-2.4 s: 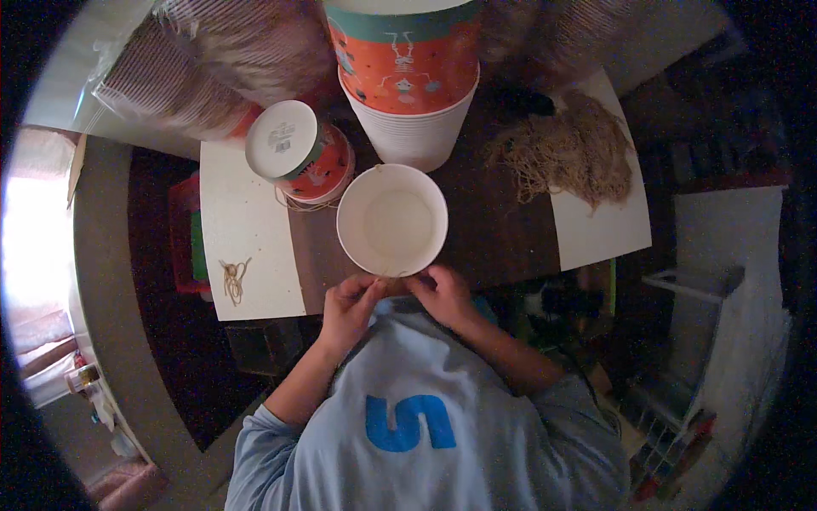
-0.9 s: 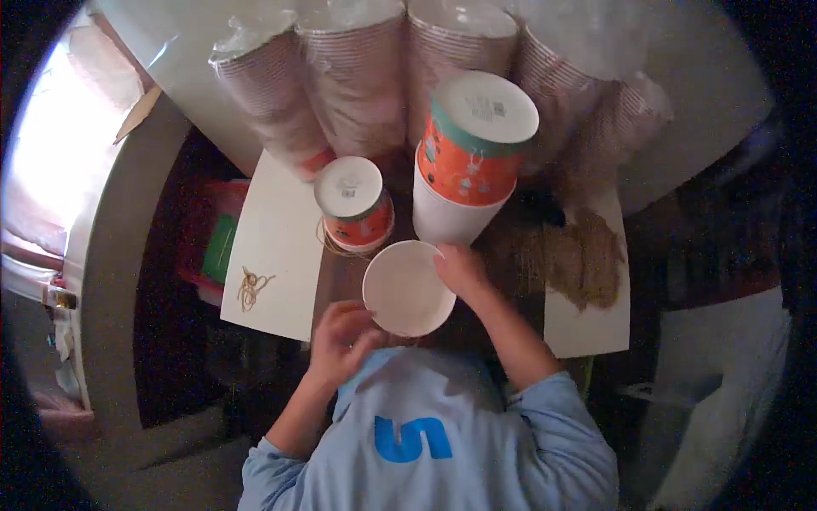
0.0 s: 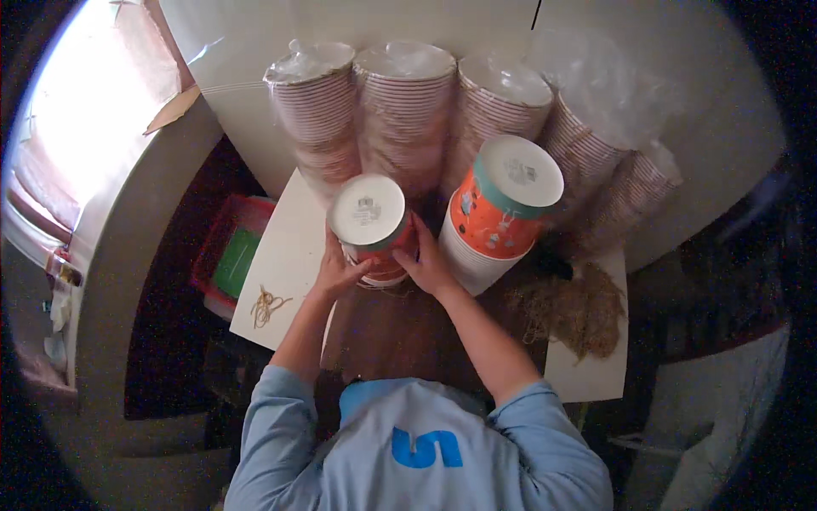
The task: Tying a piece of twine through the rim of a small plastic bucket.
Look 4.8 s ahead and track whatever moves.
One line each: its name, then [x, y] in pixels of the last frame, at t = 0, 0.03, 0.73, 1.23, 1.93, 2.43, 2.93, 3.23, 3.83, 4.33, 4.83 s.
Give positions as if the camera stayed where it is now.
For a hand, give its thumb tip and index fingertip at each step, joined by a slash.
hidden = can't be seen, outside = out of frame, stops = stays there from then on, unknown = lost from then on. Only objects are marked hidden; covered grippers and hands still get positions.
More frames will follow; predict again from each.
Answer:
orange and teal printed bucket with white inside: [371, 225] [370, 226] [386, 239] stops
orange and teal printed bucket with white inside: [507, 197] [507, 197] [505, 193] [534, 160] [459, 343] [433, 344] [444, 344] stops
piece of brown twine: hidden hidden hidden hidden hidden hidden [513, 325] [483, 352] [478, 329] [450, 368] [437, 382]
left hand: [375, 261]/[334, 214] [377, 263]/[336, 218] [454, 284]/[425, 235] [488, 261]/[451, 213] [428, 326]/[433, 315] [397, 333]/[397, 325] [415, 335]/[416, 317] [474, 363]/[473, 352] [414, 323]/[415, 323] [440, 369]/[443, 369] [424, 375]/[433, 381]
right hand: [397, 251]/[412, 215] [397, 251]/[413, 216] [514, 222]/[534, 199] [587, 187]/[603, 181] [494, 328]/[484, 327] [496, 335]/[497, 329] [507, 345]/[509, 340] [489, 359]/[492, 352] [549, 339]/[551, 330] [441, 384]/[444, 353] [447, 386]/[445, 381]

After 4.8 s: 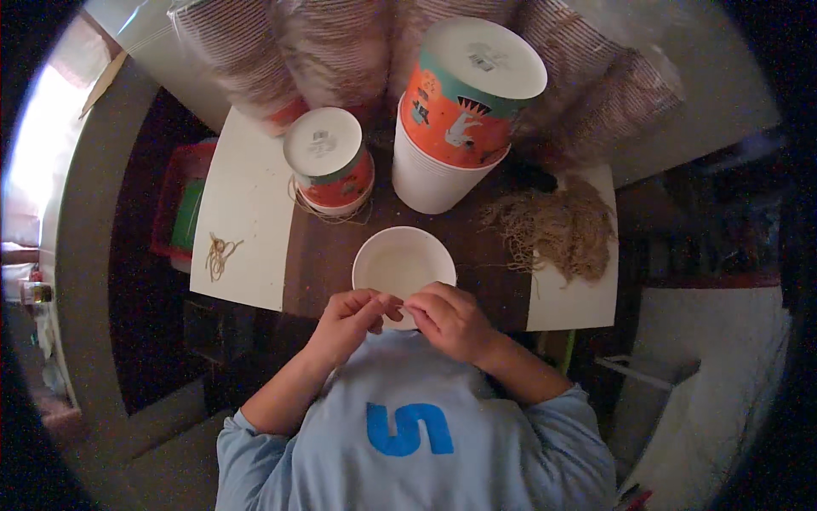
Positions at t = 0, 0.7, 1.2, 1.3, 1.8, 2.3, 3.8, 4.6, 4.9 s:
orange and teal printed bucket with white inside: [403, 271] [403, 271] [403, 271] [403, 271] [408, 278] [409, 275] [444, 245] [449, 235] [447, 234]
piece of brown twine: [402, 305] [429, 277] [395, 291] [448, 290] [451, 289] [448, 284] [415, 295] [415, 284] [413, 283]
left hand: [387, 298]/[399, 305] [369, 294]/[362, 289] [374, 247]/[374, 238] [361, 249]/[362, 242] [354, 314]/[356, 307] [356, 311]/[357, 304] [387, 289]/[394, 290] [399, 303]/[402, 297] [404, 307]/[405, 301]
right hand: [414, 309]/[411, 303] [429, 290]/[431, 285] [394, 297]/[395, 292] [385, 298]/[386, 294] [378, 302]/[380, 300] [376, 297]/[377, 295] [414, 320]/[411, 316] [406, 294]/[409, 298] [410, 293]/[410, 298]

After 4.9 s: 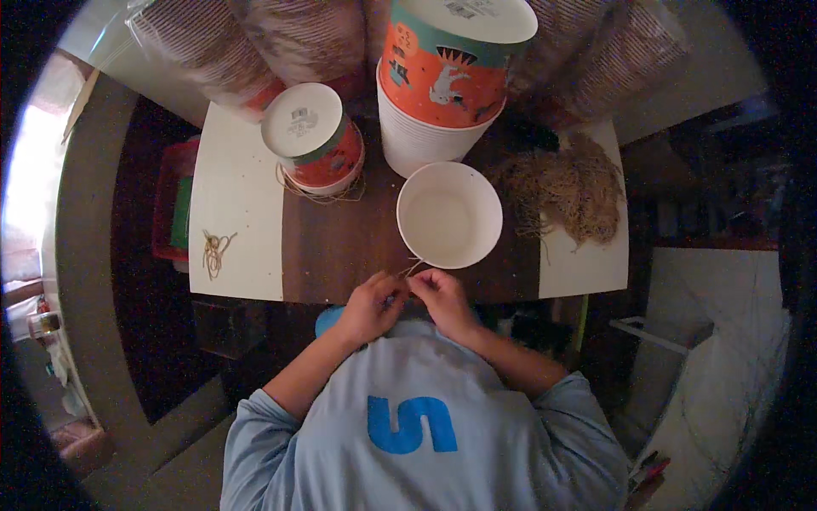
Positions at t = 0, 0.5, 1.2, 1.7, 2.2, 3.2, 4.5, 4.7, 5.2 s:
orange and teal printed bucket with white inside: [448, 215] [449, 215] [457, 214] [449, 213] [448, 214] [446, 217] [428, 209] stops
left hand: [402, 297]/[404, 291] [406, 262]/[406, 248] [419, 271]/[418, 264] [408, 292]/[409, 289] [409, 303]/[416, 283] [402, 290]/[410, 272] [402, 272]/[410, 276] stops
right hand: [411, 280]/[412, 284] [419, 274]/[417, 277] [438, 265]/[431, 273] [443, 259]/[430, 276] [420, 284]/[418, 286] [417, 289]/[419, 286] [415, 267]/[405, 265] stops

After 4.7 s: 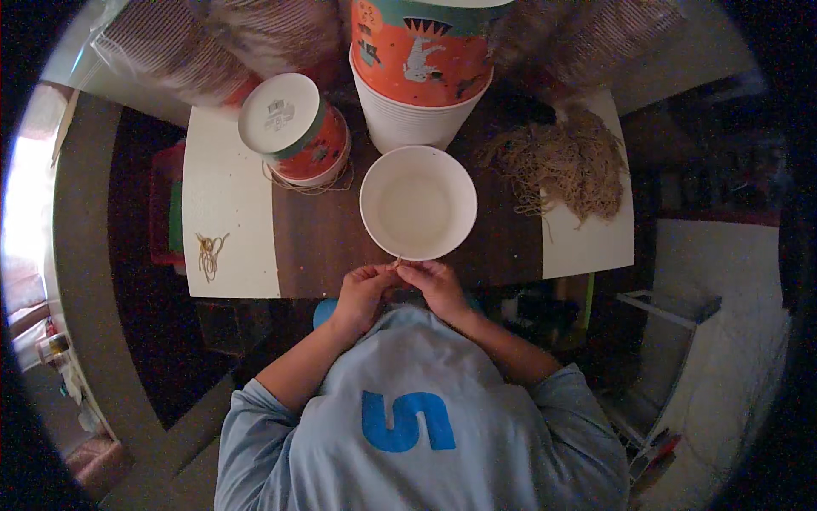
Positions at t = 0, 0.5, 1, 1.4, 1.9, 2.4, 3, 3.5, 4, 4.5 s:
orange and teal printed bucket with white inside: [417, 202] [419, 203] [418, 202] [417, 202] [418, 203] [401, 202] [399, 205] [394, 204] [392, 205] [388, 234]
piece of brown twine: [396, 264] [401, 264] [398, 262] [397, 262] [396, 265] [400, 263] [400, 264] [400, 263] [384, 274] [383, 305]
left hand: [394, 271]/[402, 273] [397, 272]/[398, 270] [400, 281]/[392, 266] [395, 278]/[390, 269] [391, 276]/[388, 274] [386, 268]/[384, 266] [384, 269]/[385, 266] [387, 273]/[387, 270] [376, 296]/[376, 291] [377, 324]/[378, 319]
right hand: [405, 267]/[395, 264] [407, 262]/[396, 260] [406, 261]/[395, 256] [405, 261]/[396, 258] [405, 260]/[395, 258] [408, 258]/[406, 248] [401, 262]/[398, 255] [403, 260]/[403, 253] [405, 282]/[406, 273] [392, 304]/[387, 294]

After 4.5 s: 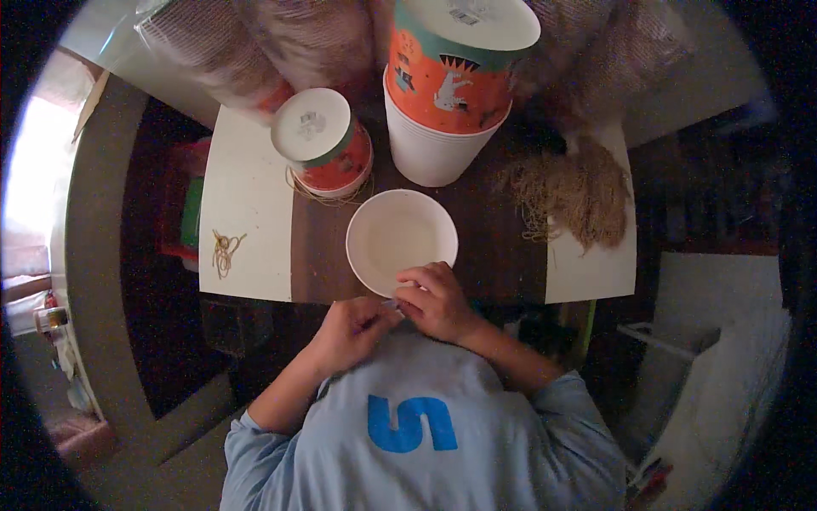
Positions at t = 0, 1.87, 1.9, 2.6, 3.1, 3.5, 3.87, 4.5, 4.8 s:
orange and teal printed bucket with white inside: [401, 243] [443, 242] [443, 242] [443, 242] [443, 242] [443, 242] [443, 242] [441, 241] [450, 237]
piece of brown twine: [394, 304] [395, 266] [395, 266] [399, 265] [411, 237] [415, 207] [413, 207] [404, 206] [398, 228]
left hand: [389, 320]/[390, 317] [388, 277]/[399, 279] [386, 273]/[399, 278] [395, 270]/[397, 280] [398, 240]/[401, 242] [390, 208]/[392, 211] [391, 208]/[394, 214] [398, 212]/[406, 210] [403, 224]/[410, 220]
right hand: [403, 305]/[399, 294] [397, 276]/[389, 253] [399, 274]/[393, 255] [406, 274]/[400, 252] [417, 241]/[417, 234] [420, 212]/[421, 209] [417, 211]/[419, 210] [412, 212]/[415, 212] [409, 220]/[412, 221]

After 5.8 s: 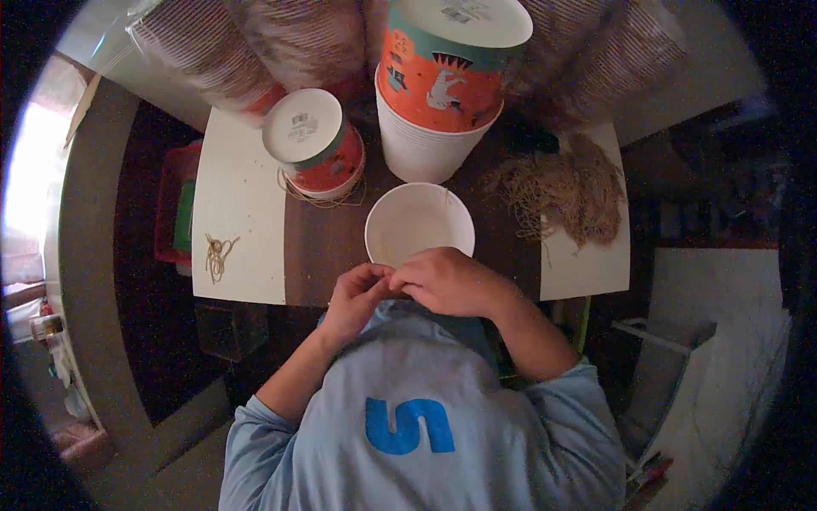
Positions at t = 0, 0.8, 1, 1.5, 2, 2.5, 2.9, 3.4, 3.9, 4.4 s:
right hand: [406, 292]/[400, 285] [388, 289]/[381, 288] [382, 278]/[372, 276] [398, 270]/[392, 267] [397, 280]/[387, 280] [386, 276]/[380, 270] [411, 265]/[411, 257] [401, 275]/[400, 268] [407, 301]/[409, 296] [402, 294]/[401, 284]

